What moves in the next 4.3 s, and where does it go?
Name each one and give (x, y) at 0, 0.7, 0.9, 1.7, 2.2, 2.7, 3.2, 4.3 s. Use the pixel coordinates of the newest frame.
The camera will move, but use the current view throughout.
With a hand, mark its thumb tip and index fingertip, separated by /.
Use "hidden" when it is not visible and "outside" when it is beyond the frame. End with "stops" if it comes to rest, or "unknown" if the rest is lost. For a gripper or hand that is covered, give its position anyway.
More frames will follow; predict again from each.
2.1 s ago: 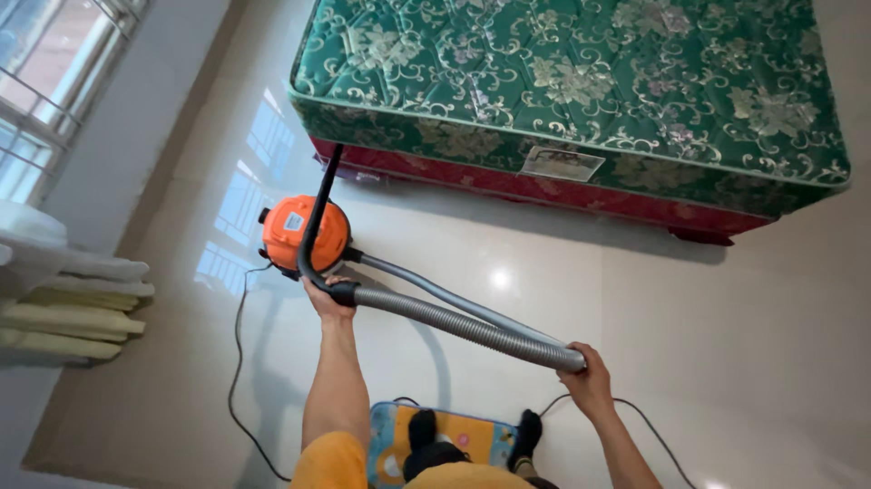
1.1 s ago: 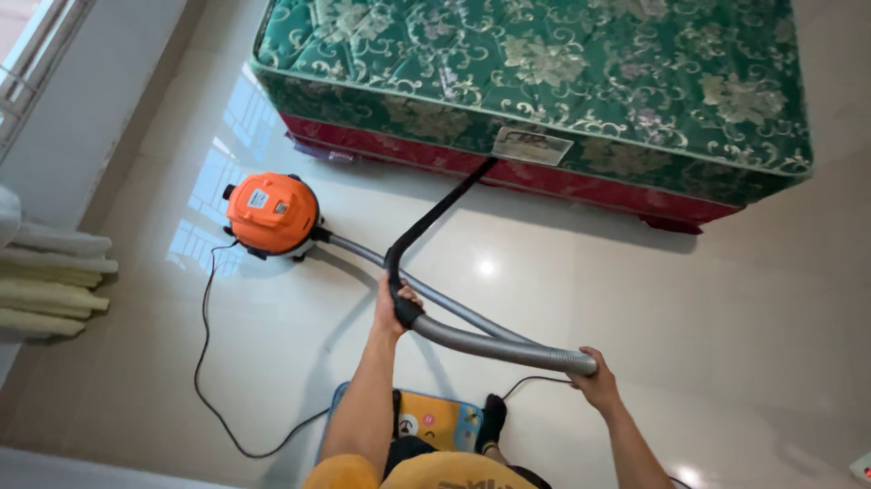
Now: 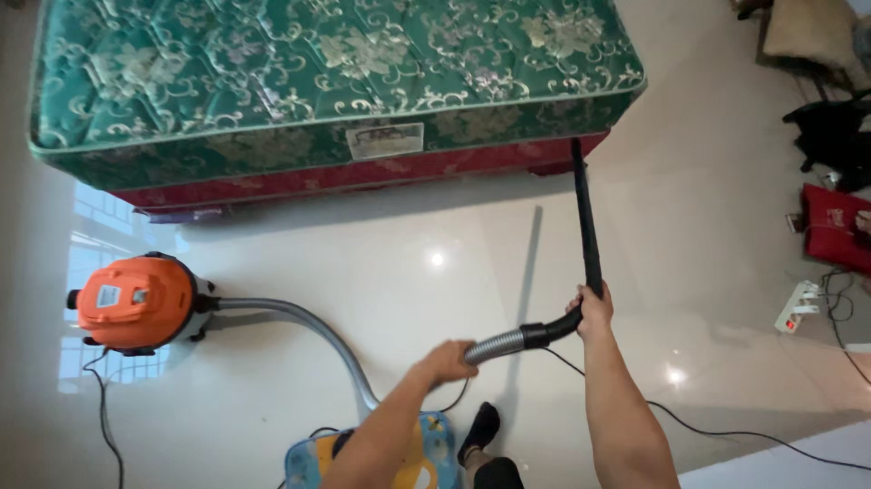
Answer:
black vacuum wand with grey hose: (593, 281) (536, 262) (514, 271) (384, 304) (314, 327) (416, 306) (585, 253) (565, 240)
left hand: (477, 373)/(475, 357) (417, 333)/(420, 316) (395, 341)/(399, 323) (256, 407)/(255, 383) (193, 471)/(198, 441) (383, 402)/(381, 386) (544, 312)/(533, 285) (524, 288)/(520, 273)
right hand: (579, 286)/(593, 277) (524, 266)/(533, 262) (504, 273)/(512, 269) (382, 310)/(390, 304) (316, 332)/(324, 316) (405, 318)/(419, 313) (557, 265)/(560, 269) (540, 252)/(545, 255)

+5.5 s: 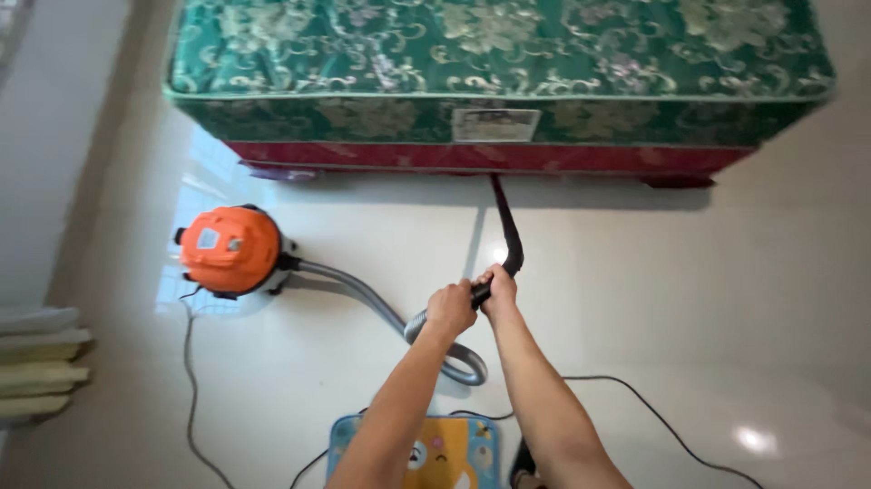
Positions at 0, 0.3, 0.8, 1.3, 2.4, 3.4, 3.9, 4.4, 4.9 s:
black vacuum wand with grey hose: (514, 257) (421, 263) (290, 257) (227, 253) (282, 235) (442, 251) (378, 237) (401, 241) (477, 253)
left hand: (467, 307)/(464, 293) (432, 312)/(418, 307) (318, 297)/(332, 293) (273, 254)/(276, 261) (323, 240)/(322, 245) (478, 254)/(475, 259) (415, 237)/(413, 242) (438, 247)/(435, 254) (509, 257)/(507, 263)
right hand: (487, 266)/(491, 271) (421, 261)/(422, 263) (352, 338)/(348, 312) (304, 300)/(300, 270) (338, 276)/(338, 253) (505, 294)/(505, 274) (448, 273)/(445, 251) (469, 283)/(467, 261) (544, 298)/(546, 278)

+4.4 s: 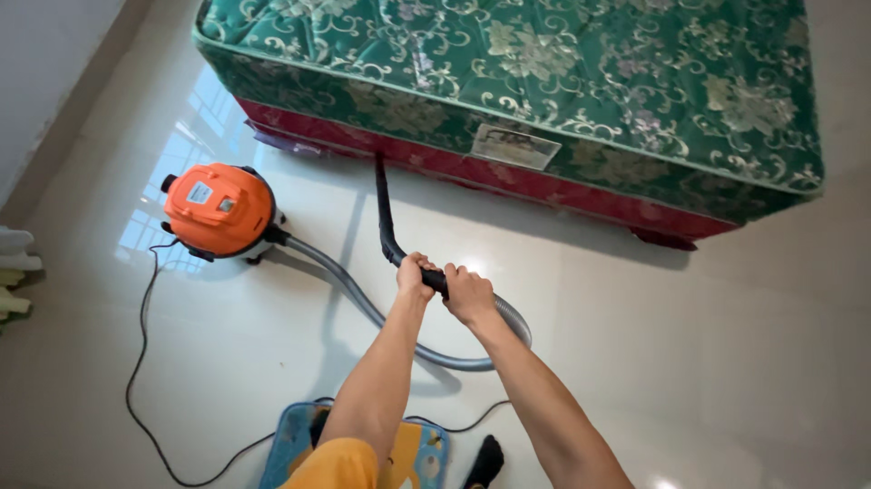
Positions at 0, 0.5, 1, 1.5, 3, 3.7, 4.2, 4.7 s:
black vacuum wand with grey hose: (389, 244) (461, 271) (518, 284) (573, 301) (705, 363) outside outside outside
left hand: (423, 257)/(419, 263) (489, 281)/(486, 286) (545, 300)/(543, 306) (597, 317)/(592, 322) (606, 401)/(609, 378) (513, 398)/(519, 385) (608, 395)/(605, 379) (676, 403)/(662, 381)
right hand: (448, 299)/(450, 277) (516, 328)/(521, 309) (576, 351)/(583, 333) (625, 371)/(636, 354) (691, 356)/(679, 367) outside outside outside

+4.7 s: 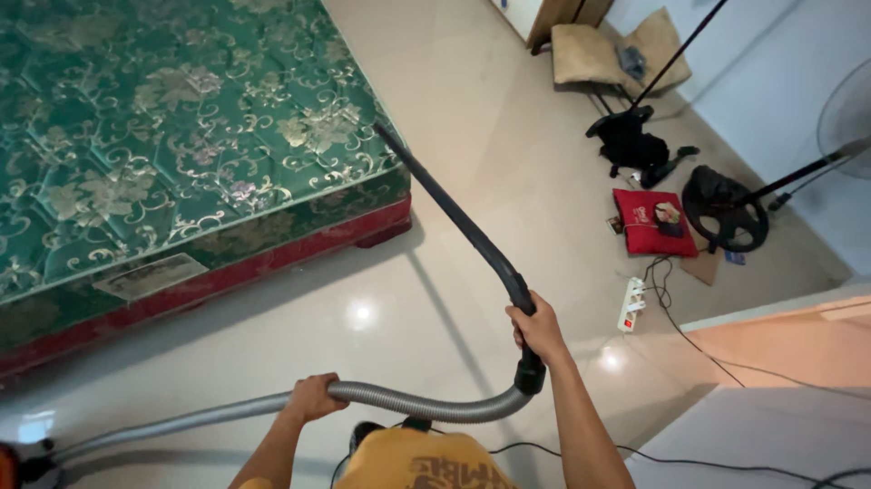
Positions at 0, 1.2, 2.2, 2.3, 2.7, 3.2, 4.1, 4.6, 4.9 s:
black vacuum wand with grey hose: (520, 292) (597, 148) (496, 47) (482, 43) (421, 31) (358, 19) (257, 20) (198, 34) (199, 50)
orange canister vacuum cleaner: (11, 467) (254, 358) (284, 266) (278, 257) (218, 253) (180, 265) outside outside outside
left hand: (347, 402)/(338, 389) (519, 323)/(501, 318) (480, 202)/(476, 213) (475, 197)/(470, 209) (439, 190)/(436, 201) (375, 179)/(371, 183) (238, 201)/(238, 206) (141, 169)/(139, 166) (137, 176)/(138, 171)
right hand: (508, 309)/(513, 308) (612, 146)/(611, 144) (501, 43)/(495, 38) (487, 40)/(482, 35) (428, 31)/(426, 28) (361, 21)/(360, 17) (255, 35)/(260, 35) (203, 54)/(207, 51) (205, 67)/(210, 67)

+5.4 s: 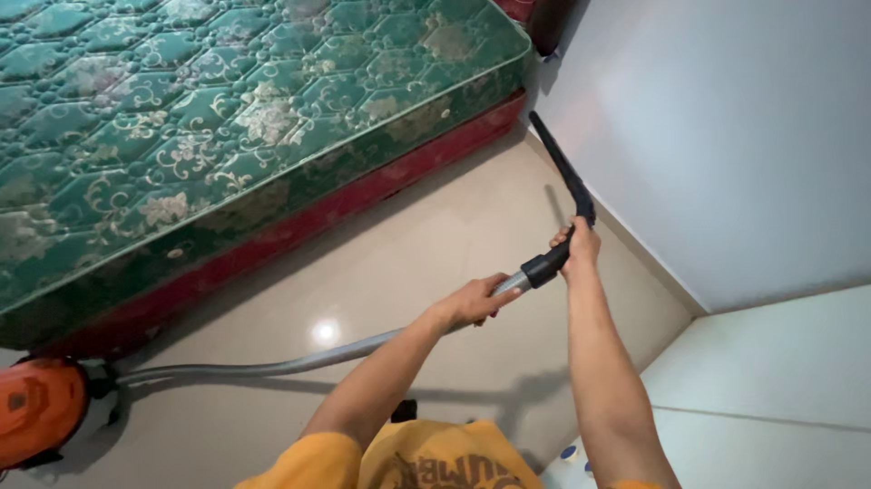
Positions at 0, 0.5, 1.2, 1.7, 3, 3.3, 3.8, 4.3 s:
black vacuum wand with grey hose: (584, 206) (609, 209) (601, 203) (584, 218) (409, 260) (372, 275) (282, 381) (131, 444)
orange canister vacuum cleaner: (41, 412) (73, 370) (126, 386) (165, 392) (176, 441) stops
left hand: (519, 294)/(513, 281) (568, 281)/(553, 289) (579, 276)/(557, 236) (566, 284)/(545, 279) (408, 337)/(391, 339) (378, 353)/(365, 357) (319, 386)/(316, 384) (162, 426)/(174, 422)
right hand: (572, 217)/(573, 223) (595, 217)/(596, 221) (584, 215)/(585, 223) (565, 231)/(567, 235) (399, 278)/(401, 281) (361, 295)/(366, 296) (315, 372)/(311, 366) (316, 392)/(290, 370)

